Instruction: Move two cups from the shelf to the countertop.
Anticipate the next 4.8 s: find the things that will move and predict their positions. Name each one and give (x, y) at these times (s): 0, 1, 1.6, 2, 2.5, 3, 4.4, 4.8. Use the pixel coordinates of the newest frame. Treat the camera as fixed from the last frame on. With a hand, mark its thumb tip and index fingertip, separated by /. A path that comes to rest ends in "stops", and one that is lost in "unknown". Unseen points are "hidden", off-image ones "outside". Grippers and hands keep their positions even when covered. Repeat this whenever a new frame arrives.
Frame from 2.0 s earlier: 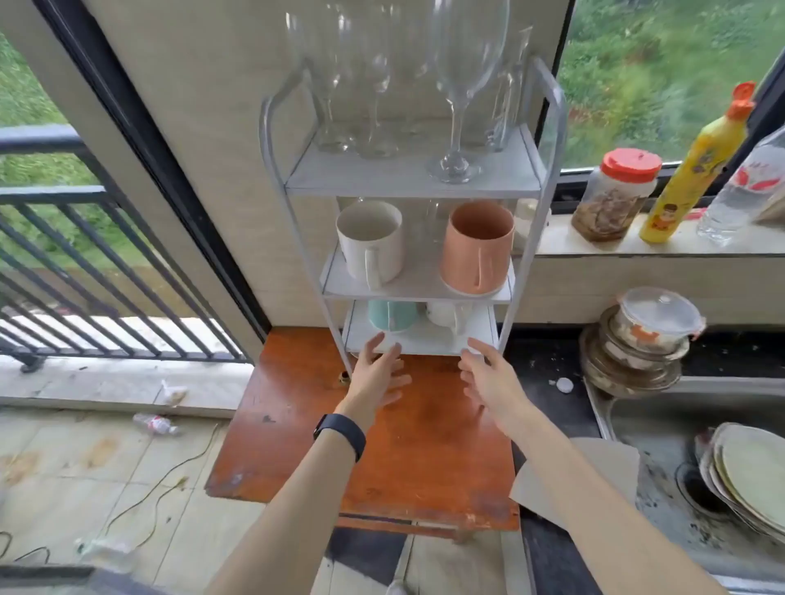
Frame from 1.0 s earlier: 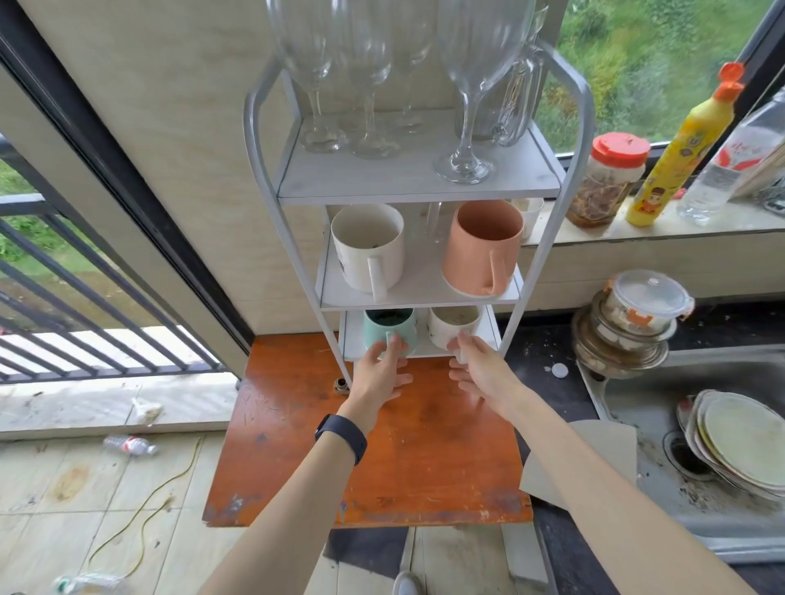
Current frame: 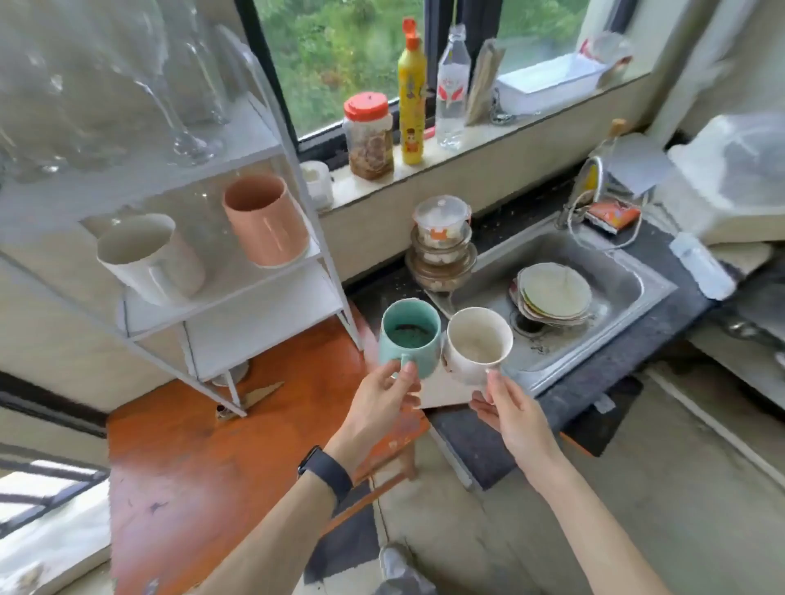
teal mug: (410, 336) outside outside outside outside outside outside outside
white mug with orange print: (477, 343) outside outside outside outside outside outside outside
left hand: (413, 359)/(419, 366) outside outside outside outside outside outside outside
right hand: (491, 372)/(476, 391) outside unknown

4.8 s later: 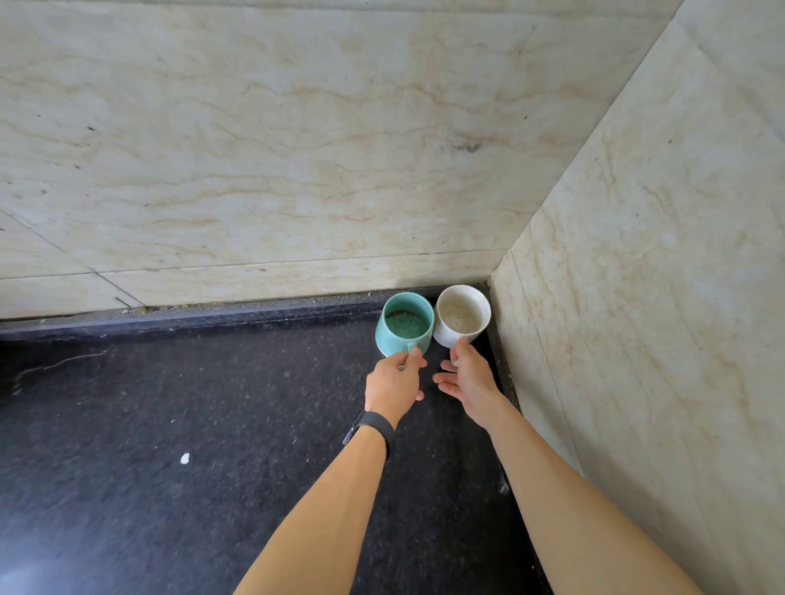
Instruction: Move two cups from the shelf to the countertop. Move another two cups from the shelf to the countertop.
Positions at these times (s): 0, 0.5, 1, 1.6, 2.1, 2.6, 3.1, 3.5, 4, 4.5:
left hand: (415, 349)/(427, 366) (422, 344)/(430, 361) (358, 424)/(348, 396) unknown
right hand: (459, 339)/(444, 351) (468, 337)/(452, 353) (475, 431)/(456, 422) unknown

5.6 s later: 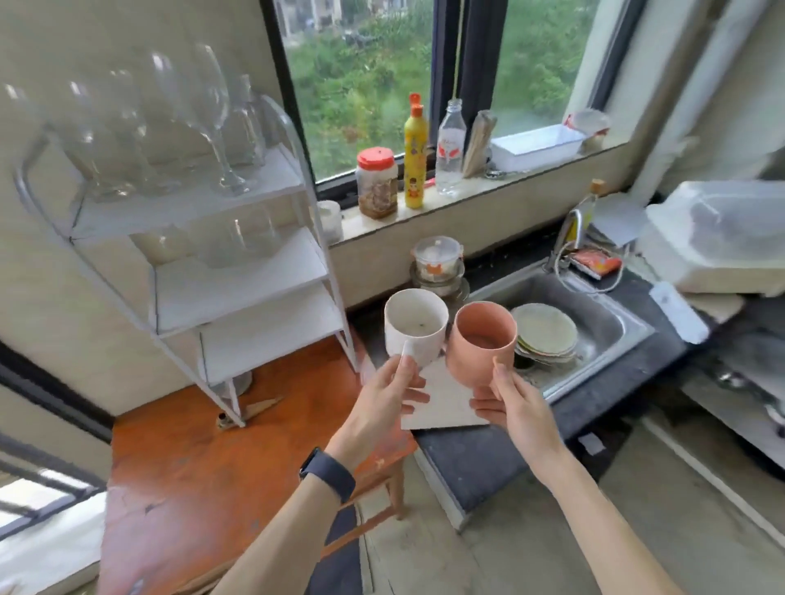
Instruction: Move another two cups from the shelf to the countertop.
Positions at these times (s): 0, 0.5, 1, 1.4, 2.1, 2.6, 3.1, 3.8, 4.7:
white mug with dark print: (416, 326) outside outside outside outside outside outside outside outside
salmon pink mug: (481, 343) outside hidden hidden outside outside outside outside outside
left hand: (411, 354)/(424, 366) outside outside outside outside outside outside outside outside
right hand: (497, 366)/(477, 381) outside unknown

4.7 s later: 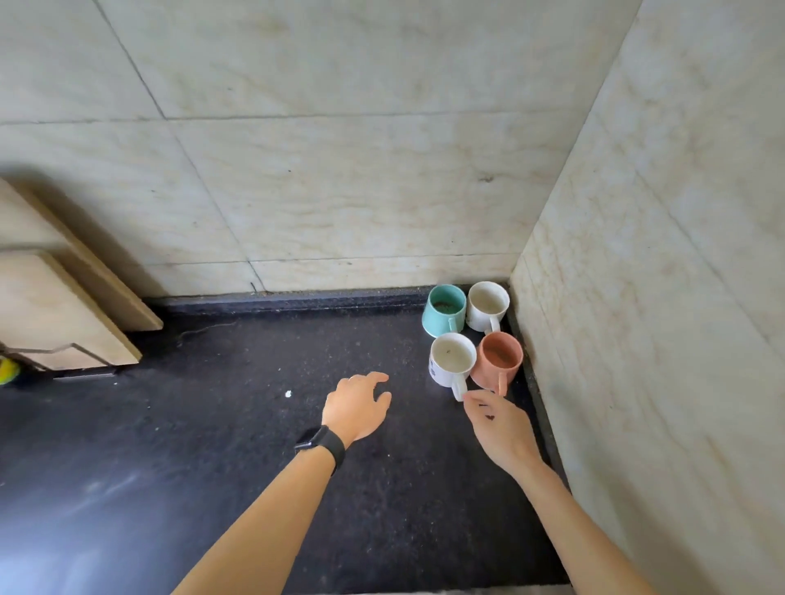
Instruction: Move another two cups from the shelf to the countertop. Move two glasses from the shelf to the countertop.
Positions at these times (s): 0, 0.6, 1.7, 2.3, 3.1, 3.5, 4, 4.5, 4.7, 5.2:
left hand: (387, 391)/(385, 376) outside unknown
right hand: (465, 399)/(459, 398) outside unknown

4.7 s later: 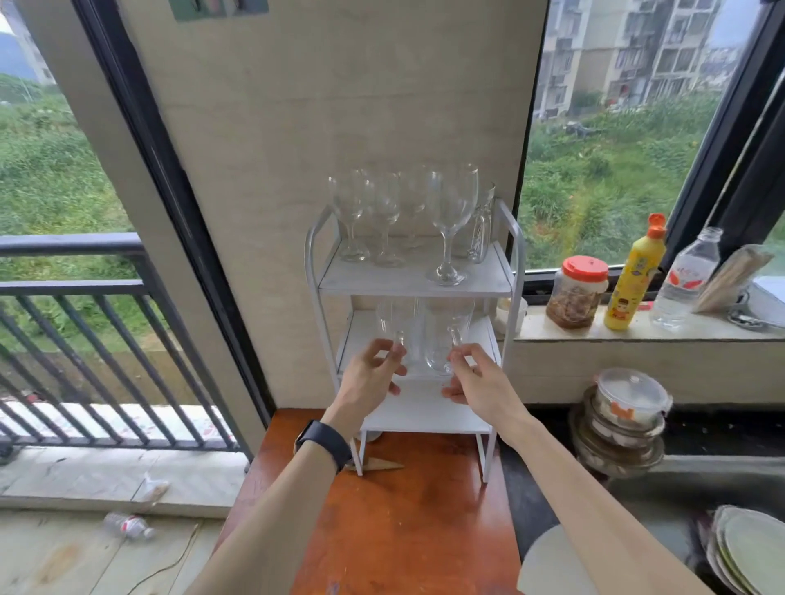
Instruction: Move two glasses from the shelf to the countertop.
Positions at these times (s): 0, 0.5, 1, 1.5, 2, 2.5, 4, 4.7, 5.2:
ribbed glass mug: (395, 326) (396, 322) (416, 357) outside hidden hidden hidden hidden hidden
smooth clear glass mug: (446, 337) (445, 333) (467, 381) outside hidden hidden hidden hidden hidden
left hand: (401, 342)/(401, 350) (400, 332)/(410, 356) (416, 386)/(421, 404) outside unknown
right hand: (453, 352)/(446, 357) (448, 326)/(436, 354) (482, 399)/(473, 432) outside unknown

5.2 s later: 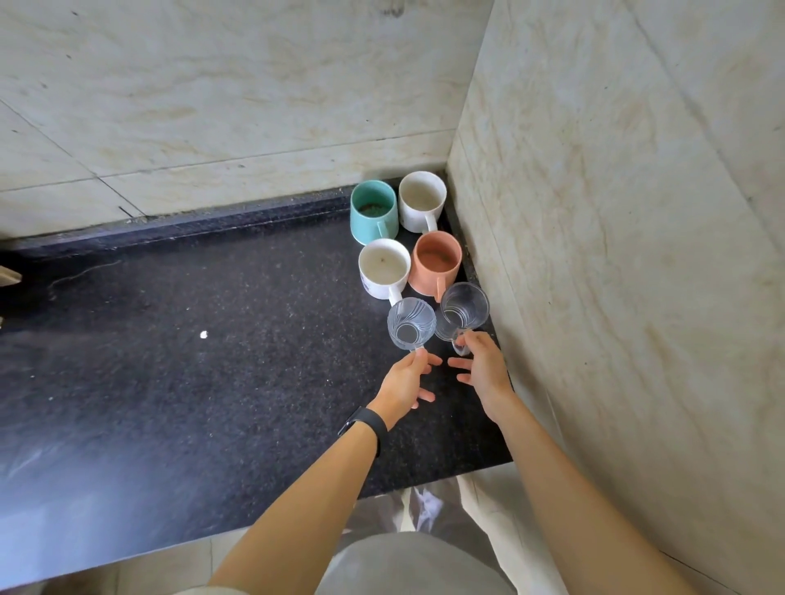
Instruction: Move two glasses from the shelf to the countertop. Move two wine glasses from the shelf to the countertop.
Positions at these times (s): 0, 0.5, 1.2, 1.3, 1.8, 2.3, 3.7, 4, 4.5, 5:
left hand: (420, 347)/(439, 360) (367, 372)/(367, 364) unknown
right hand: (467, 336)/(455, 343) (440, 352)/(434, 350) outside unknown

